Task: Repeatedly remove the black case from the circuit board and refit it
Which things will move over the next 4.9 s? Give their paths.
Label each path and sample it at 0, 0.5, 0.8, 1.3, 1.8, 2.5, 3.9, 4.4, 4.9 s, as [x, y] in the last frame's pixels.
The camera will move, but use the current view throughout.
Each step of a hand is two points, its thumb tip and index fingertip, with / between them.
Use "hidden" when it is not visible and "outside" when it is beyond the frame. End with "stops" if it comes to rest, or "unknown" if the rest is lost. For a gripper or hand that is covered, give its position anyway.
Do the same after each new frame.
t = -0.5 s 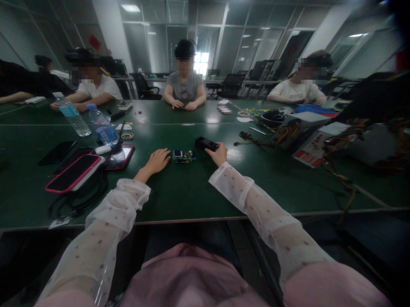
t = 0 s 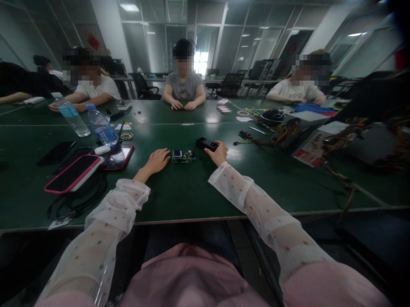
black plastic case: [207, 145] [207, 145] [205, 145] [190, 148] [185, 155] stops
right hand: [206, 149]/[215, 143] [206, 149]/[215, 143] [206, 148]/[213, 143] [194, 152]/[197, 143] [190, 162]/[190, 150] stops

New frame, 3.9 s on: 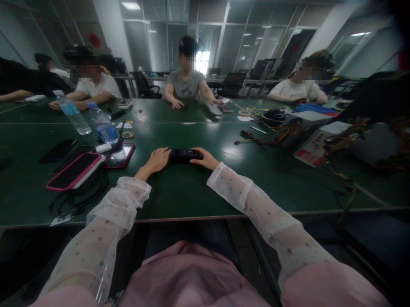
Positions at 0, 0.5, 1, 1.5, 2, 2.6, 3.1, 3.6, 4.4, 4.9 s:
black plastic case: [186, 155] [186, 155] [187, 155] [187, 153] [197, 139] [208, 143] [207, 144] [208, 144] [206, 142] [189, 148]
right hand: [191, 162]/[190, 150] [191, 162]/[190, 150] [190, 161]/[191, 151] [191, 159]/[192, 149] [199, 146]/[203, 140] [206, 149]/[221, 138] [204, 150]/[217, 138] [206, 150]/[215, 141] [206, 147]/[214, 141] [193, 155]/[195, 144]

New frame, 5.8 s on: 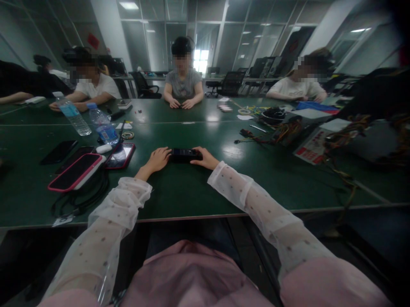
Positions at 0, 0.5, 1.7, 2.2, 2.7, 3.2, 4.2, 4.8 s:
black plastic case: [186, 155] [186, 155] [186, 154] [186, 154] [187, 154] [187, 154] hidden [209, 143]

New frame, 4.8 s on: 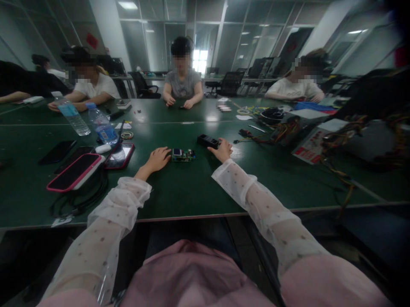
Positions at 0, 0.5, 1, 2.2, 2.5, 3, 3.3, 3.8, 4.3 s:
black plastic case: [208, 142] [209, 142] hidden [186, 155] stops

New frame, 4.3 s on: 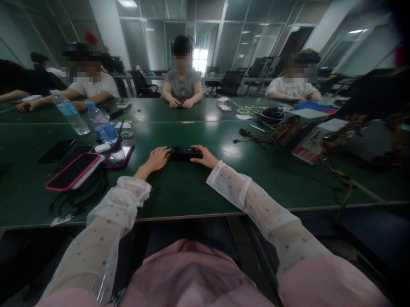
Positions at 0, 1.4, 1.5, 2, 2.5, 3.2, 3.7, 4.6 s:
black plastic case: [186, 153] [208, 139] [209, 141] [208, 141] [209, 141] [204, 140] [189, 147] [189, 151]
right hand: [191, 161]/[191, 148] [210, 145]/[217, 139] [209, 146]/[217, 140] [209, 148]/[219, 138] [210, 148]/[218, 140] [205, 145]/[213, 139] [194, 154]/[197, 144] [193, 158]/[195, 146]

